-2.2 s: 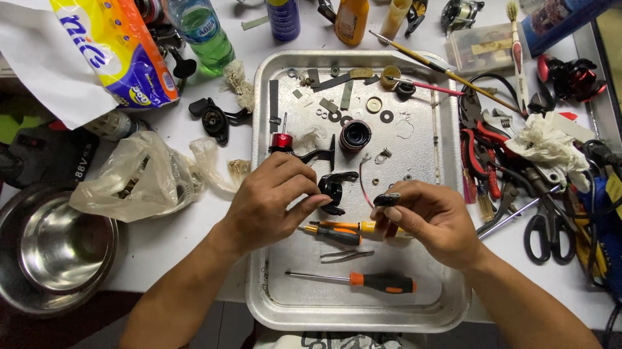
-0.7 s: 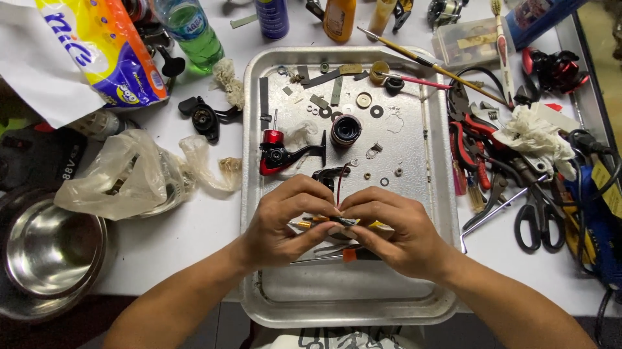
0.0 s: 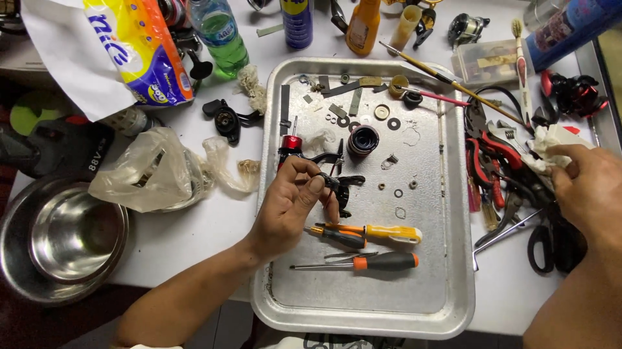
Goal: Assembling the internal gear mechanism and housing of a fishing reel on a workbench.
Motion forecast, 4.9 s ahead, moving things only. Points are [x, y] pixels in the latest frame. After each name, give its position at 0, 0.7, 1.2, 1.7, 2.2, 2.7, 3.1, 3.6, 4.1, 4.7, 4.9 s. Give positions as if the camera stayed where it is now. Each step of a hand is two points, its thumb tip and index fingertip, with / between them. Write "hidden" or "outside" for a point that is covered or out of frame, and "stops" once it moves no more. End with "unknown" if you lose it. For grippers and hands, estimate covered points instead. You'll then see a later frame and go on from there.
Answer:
red bail wire with black arm: [330, 180] [357, 183] [388, 183] [435, 182] [414, 199] [419, 185] [408, 193] [411, 189] [425, 208] [412, 198] [411, 196]
crumpled white tissue: [554, 147] [528, 200] [481, 214] [517, 178] [494, 227] [519, 188] [494, 232] [517, 231] [533, 211] [501, 229] [493, 226]
left hand: [320, 183]/[322, 181] [359, 224]/[358, 193] [448, 200]/[460, 175] [435, 196]/[468, 133] [417, 216]/[454, 108] [418, 202]/[445, 118] [412, 209]/[445, 123] [416, 207]/[440, 135] [420, 224]/[451, 154] [414, 211]/[438, 138] [414, 210]/[439, 138]
right hand: [552, 166]/[549, 153] [542, 186]/[553, 167] [453, 189]/[462, 170] [480, 154]/[469, 141] [437, 220]/[423, 190] [483, 164]/[475, 153] [440, 203]/[440, 187] [448, 205]/[440, 188] [460, 206]/[465, 191] [434, 214]/[423, 180] [433, 208]/[421, 178]

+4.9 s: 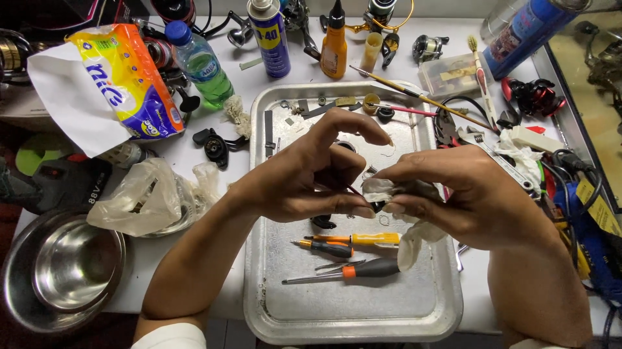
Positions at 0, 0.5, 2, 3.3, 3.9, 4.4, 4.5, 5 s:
red bail wire with black arm: [363, 199] [376, 192] hidden [380, 173] [359, 180] [389, 175] [390, 175] [391, 147]
crumpled white tissue: [408, 213] [422, 202] [415, 200] hidden hidden [409, 209] [407, 202] [399, 204]
left hand: [369, 211]/[380, 147] [371, 199]/[382, 141] [376, 176]/[399, 162] [367, 186]/[388, 162] [374, 189]/[377, 138] [383, 183]/[397, 162] [381, 173]/[400, 160] [377, 165]/[392, 132]
right hand: [389, 209]/[377, 183] [413, 191]/[407, 175] [399, 176]/[391, 152] [391, 180]/[392, 168] [392, 192]/[388, 177] [407, 176]/[398, 161] [409, 178]/[407, 165] [398, 163]/[404, 157]

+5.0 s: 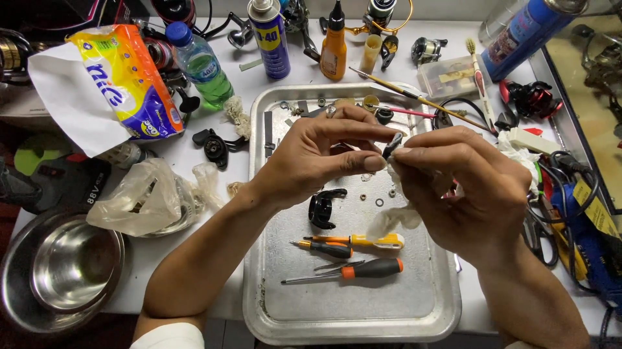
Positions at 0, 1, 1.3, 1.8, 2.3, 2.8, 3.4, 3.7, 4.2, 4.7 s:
red bail wire with black arm: [391, 147] [380, 146] [376, 142] [376, 142] [372, 147] [369, 146] [363, 157] [366, 165] [369, 180] [369, 164]
crumpled white tissue: [398, 204] [399, 198] [385, 185] [393, 198] [421, 200] [420, 213] [416, 197] [430, 202] [426, 201] [427, 196]
left hand: [377, 165]/[392, 133] [370, 163]/[378, 125] [369, 157]/[374, 119] [374, 145]/[373, 123] [355, 208]/[348, 102] [360, 166]/[356, 155] [353, 170]/[345, 175] [356, 179]/[357, 185] [363, 190]/[355, 194] [361, 187]/[356, 199]
right hand: [397, 163]/[403, 157] [387, 159]/[392, 149] [383, 152]/[389, 147] [382, 152]/[385, 140] [386, 152]/[379, 159] [381, 167]/[381, 176] [391, 194]/[384, 188] [410, 190]/[407, 184] [401, 205]/[397, 196] [398, 203]/[400, 190]

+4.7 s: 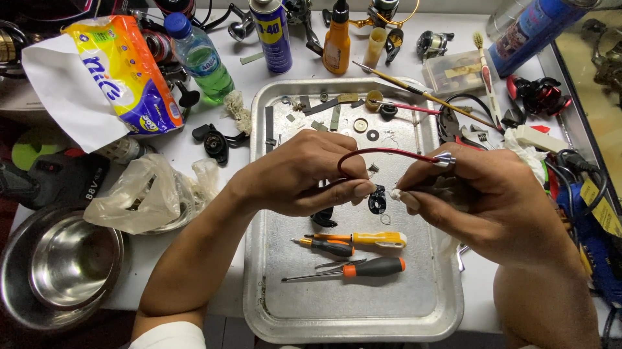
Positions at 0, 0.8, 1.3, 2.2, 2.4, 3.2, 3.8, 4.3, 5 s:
red bail wire with black arm: [375, 163] [376, 162] [382, 191] [306, 186] [308, 190] [329, 177] [328, 199] [329, 211] [337, 234]
crumpled white tissue: [437, 199] [496, 177] [518, 169] [497, 159] stops
short black and orange screwdriver with gold collar: [327, 246] [327, 246] [327, 246] [327, 246] [318, 246] [414, 184] [386, 204] [373, 234] [358, 262]
left hand: [366, 188]/[360, 199] [367, 189]/[357, 204] [371, 202]/[361, 207] [310, 191]/[311, 211] [311, 195]/[318, 210] [329, 192]/[332, 202] [325, 215]/[310, 227] [326, 217]/[319, 222] [324, 216]/[313, 224]
right hand: [404, 203]/[406, 190] [465, 136]/[472, 133] [489, 129]/[494, 132] [342, 246]/[348, 238] [330, 254]/[333, 243] [420, 186]/[417, 169] [391, 210]/[395, 193] [370, 250]/[384, 223] [339, 257]/[352, 249]

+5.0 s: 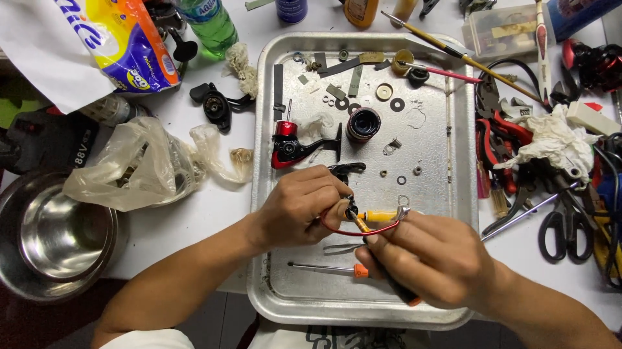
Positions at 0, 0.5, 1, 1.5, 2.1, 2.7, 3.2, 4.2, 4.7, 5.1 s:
red bail wire with black arm: [358, 223] [348, 196] [349, 220] [360, 237] [361, 230] [355, 222] [357, 223] [354, 226] [355, 238] [355, 242]
short black and orange screwdriver with gold collar: [387, 264] [414, 234] [400, 219] [423, 210] [429, 195] [440, 203] [434, 220] [428, 241] [436, 223] [436, 222]
left hand: [345, 202]/[330, 209] [344, 201]/[345, 206] [346, 202]/[341, 202] [338, 211]/[355, 199] [364, 219]/[361, 235] [359, 205]/[370, 223] [362, 206]/[358, 226] [363, 205]/[359, 228] [368, 217]/[363, 241] [367, 224]/[366, 242]
right hand: [361, 252]/[377, 243] [379, 240]/[389, 200] [362, 219]/[366, 205] [387, 223]/[388, 223] [390, 211]/[390, 207] [409, 212]/[406, 199] [405, 226]/[405, 208] [389, 235]/[388, 221] [408, 223]/[400, 215] [410, 225]/[403, 217]

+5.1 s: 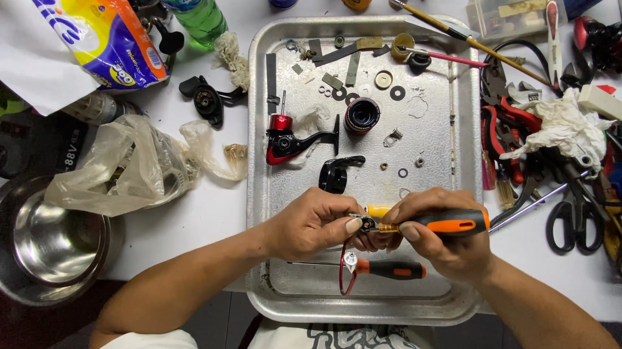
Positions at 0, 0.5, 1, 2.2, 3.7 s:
left hand: [365, 225]/[364, 244] [360, 216]/[360, 238] [365, 222]/[362, 243] [359, 212]/[358, 237] [357, 213]/[361, 232]

